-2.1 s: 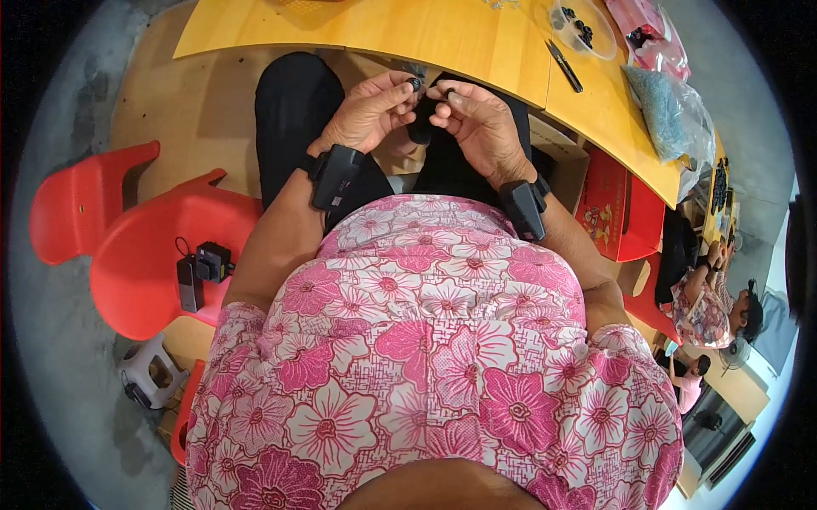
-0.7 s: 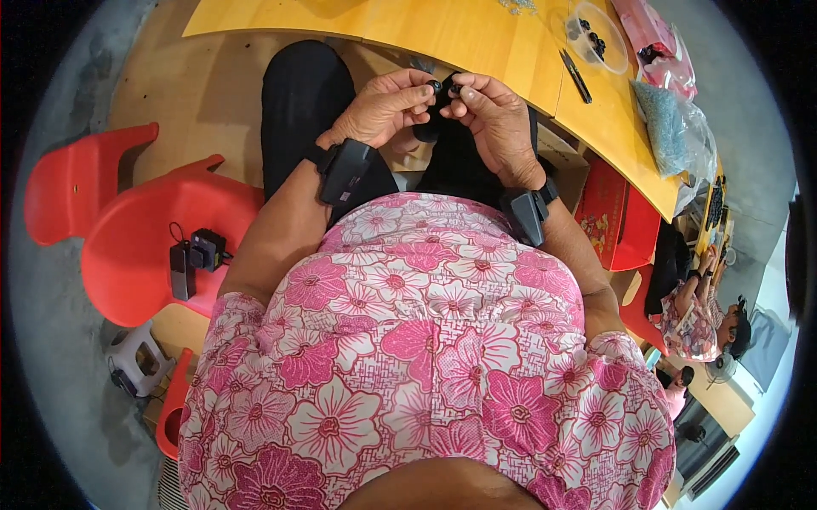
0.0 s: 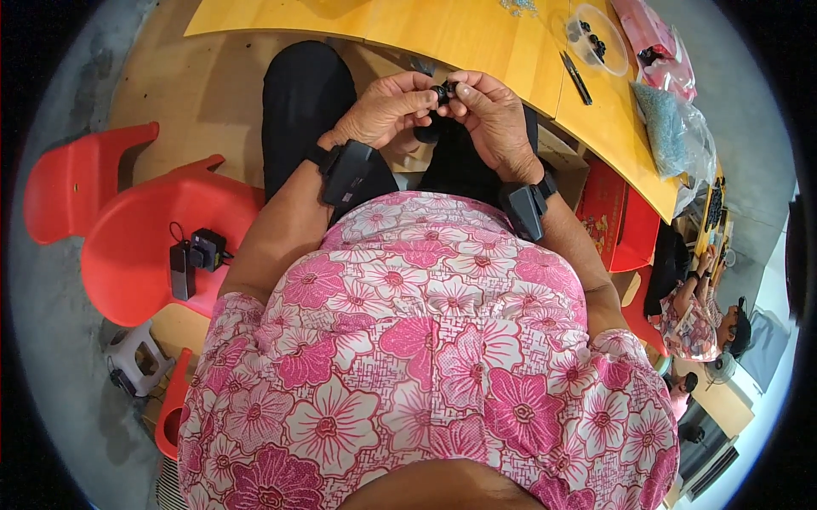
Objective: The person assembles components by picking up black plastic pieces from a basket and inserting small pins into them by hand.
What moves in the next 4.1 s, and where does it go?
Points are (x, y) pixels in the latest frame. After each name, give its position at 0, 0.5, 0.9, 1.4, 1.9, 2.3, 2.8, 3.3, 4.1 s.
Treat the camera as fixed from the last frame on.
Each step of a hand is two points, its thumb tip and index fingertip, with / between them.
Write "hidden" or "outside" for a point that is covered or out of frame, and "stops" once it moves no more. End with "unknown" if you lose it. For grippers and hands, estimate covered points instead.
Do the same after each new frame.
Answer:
right hand: (463, 86)/(449, 80) (459, 86)/(447, 82) (457, 88)/(446, 85) (456, 90)/(446, 87) (455, 91)/(445, 87) (452, 92)/(443, 87) (448, 94)/(442, 91) (446, 93)/(442, 90) (454, 90)/(440, 89)

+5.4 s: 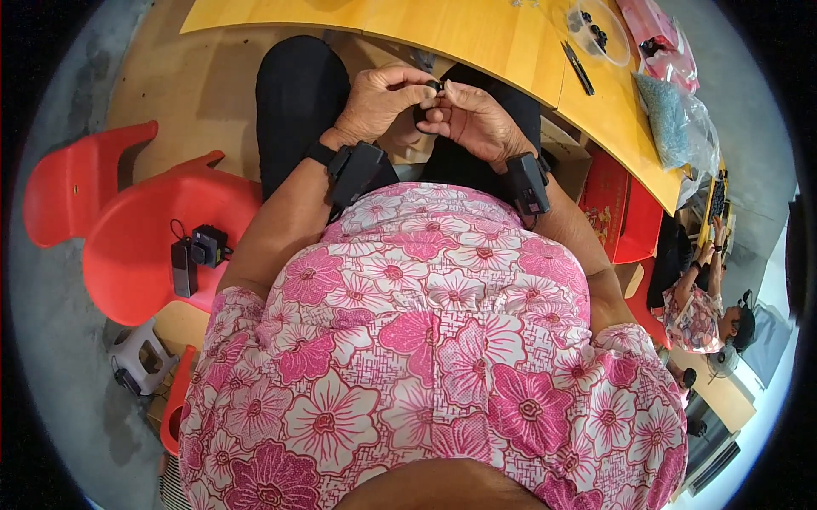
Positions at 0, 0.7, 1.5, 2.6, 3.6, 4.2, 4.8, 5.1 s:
left hand: (429, 92)/(431, 86) (429, 87)/(437, 77) (431, 91)/(437, 85) (444, 96)/(447, 79) (444, 93)/(452, 79) (441, 81)/(451, 68) (434, 75)/(443, 66) (417, 67)/(427, 62)
right hand: (452, 85)/(435, 95) (461, 81)/(443, 91) (456, 86)/(438, 93) (436, 90)/(421, 91) outside outside outside outside

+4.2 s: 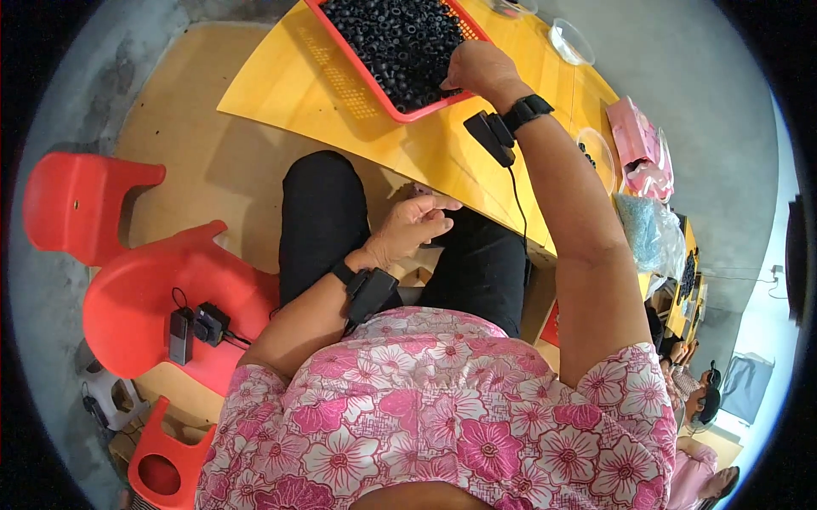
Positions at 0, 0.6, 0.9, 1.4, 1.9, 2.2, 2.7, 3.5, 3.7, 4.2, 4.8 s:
black plastic ring piece: hidden hidden (461, 72) (439, 188) (436, 202) (432, 206) (439, 208) (442, 201) (442, 202) (442, 202) (433, 199)
left hand: (450, 223)/(459, 208) (445, 216)/(452, 204) (432, 208)/(440, 201) (428, 195)/(435, 192) (423, 201)/(436, 197) (421, 196)/(436, 196) (427, 200)/(435, 206) (427, 199)/(442, 202) (427, 199)/(441, 204) (430, 202)/(441, 204) (422, 197)/(430, 201)
right hand: (450, 84)/(458, 73) (452, 76)/(452, 74) (460, 87)/(464, 77) (439, 199)/(442, 186) (438, 213)/(444, 200) (438, 215)/(440, 200) (437, 219)/(439, 202) (440, 211)/(444, 197) (441, 214)/(445, 198) (443, 213)/(442, 198) (509, 170)/(511, 161)

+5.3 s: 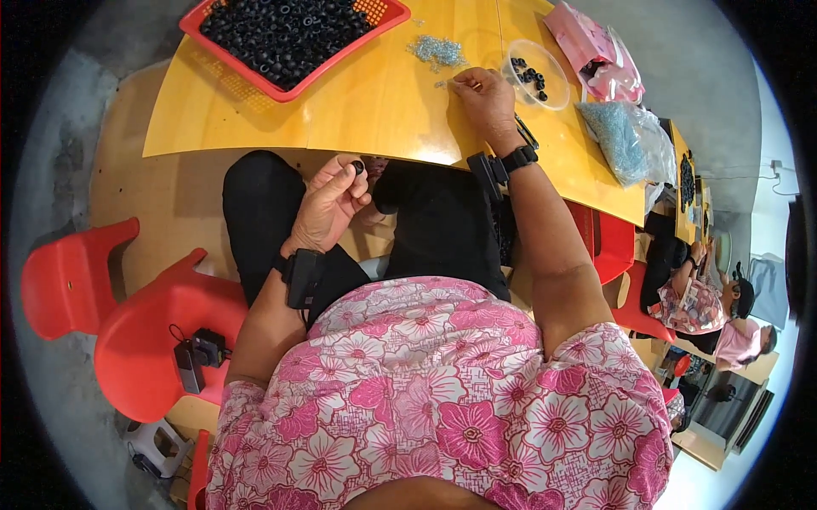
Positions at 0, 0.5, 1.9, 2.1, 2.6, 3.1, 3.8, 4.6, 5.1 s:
right hand: (454, 86)/(458, 82) (452, 88)/(449, 83) (453, 65)/(452, 62) (454, 65)/(453, 60) (455, 65)/(452, 59) (454, 75)/(448, 67) (438, 71)/(439, 70) (451, 79)/(452, 73) (420, 84)/(425, 79)

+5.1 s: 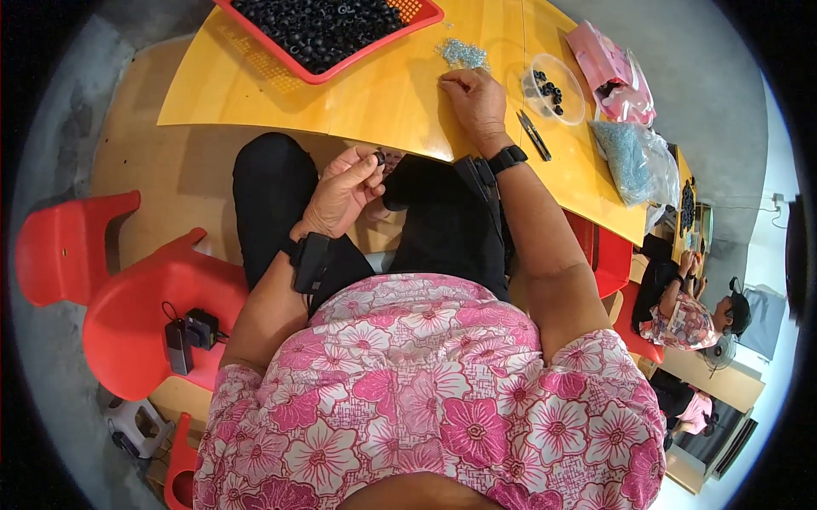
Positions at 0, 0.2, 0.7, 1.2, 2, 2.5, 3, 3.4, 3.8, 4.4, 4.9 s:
black plastic ring piece: (379, 157) (380, 153) (376, 145) (371, 141) (379, 146) (385, 151) (388, 152) (384, 151) (384, 145) (372, 148) (379, 150)
left hand: (371, 157)/(376, 158) (373, 153)/(379, 153) (367, 147)/(374, 149) (362, 144)/(368, 142) (371, 150)/(379, 146) (380, 155)/(389, 150) (378, 153)/(390, 151) (376, 152)/(386, 150) (372, 147)/(382, 147) (365, 152)/(378, 147) (370, 154)/(375, 149)
right hand: (445, 84)/(450, 79) (442, 92)/(445, 87) (404, 121)/(403, 114) (395, 137)/(389, 129) (397, 144)/(398, 135) (396, 146)/(397, 139) (396, 151)/(395, 150) (394, 158)/(382, 143) (392, 156)/(381, 141) (376, 137)/(368, 126) (360, 33)/(357, 24)

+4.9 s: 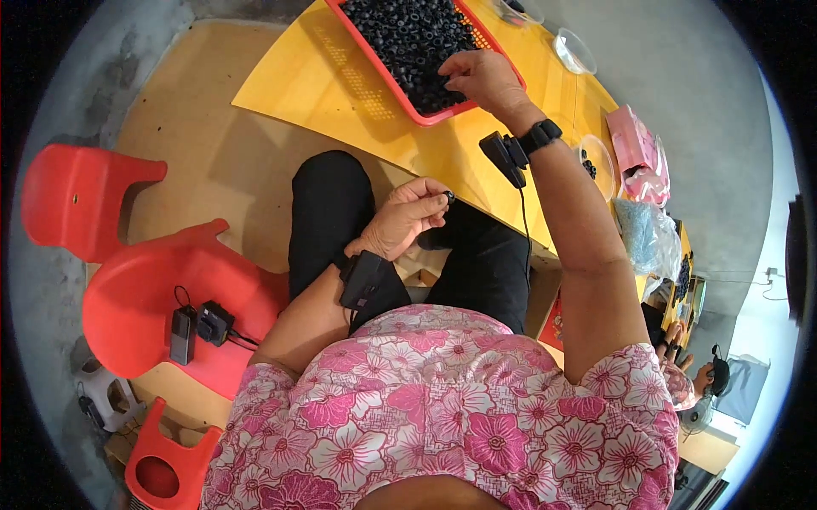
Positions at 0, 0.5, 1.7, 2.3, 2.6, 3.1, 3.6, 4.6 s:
black plastic ring piece: (448, 198) (449, 197) (443, 192) (449, 191) (452, 200) (456, 212) (454, 216) (454, 209)
small black plastic cap piece: hidden hidden (480, 89) (466, 186) (465, 204) (466, 215) (464, 218) (459, 210)
left hand: (440, 199)/(445, 195) (441, 199)/(445, 195) (436, 191)/(439, 190) (443, 193)/(450, 189) (446, 204)/(453, 197) (452, 217)/(459, 207) (452, 222)/(457, 215) (451, 211)/(455, 206)
right hand: (449, 83)/(447, 73) (436, 90)/(442, 79) (483, 98)/(482, 95) (473, 194)/(469, 189) (473, 210)/(467, 210) (474, 217)/(470, 219) (472, 222)/(472, 223) (471, 212)/(467, 206)

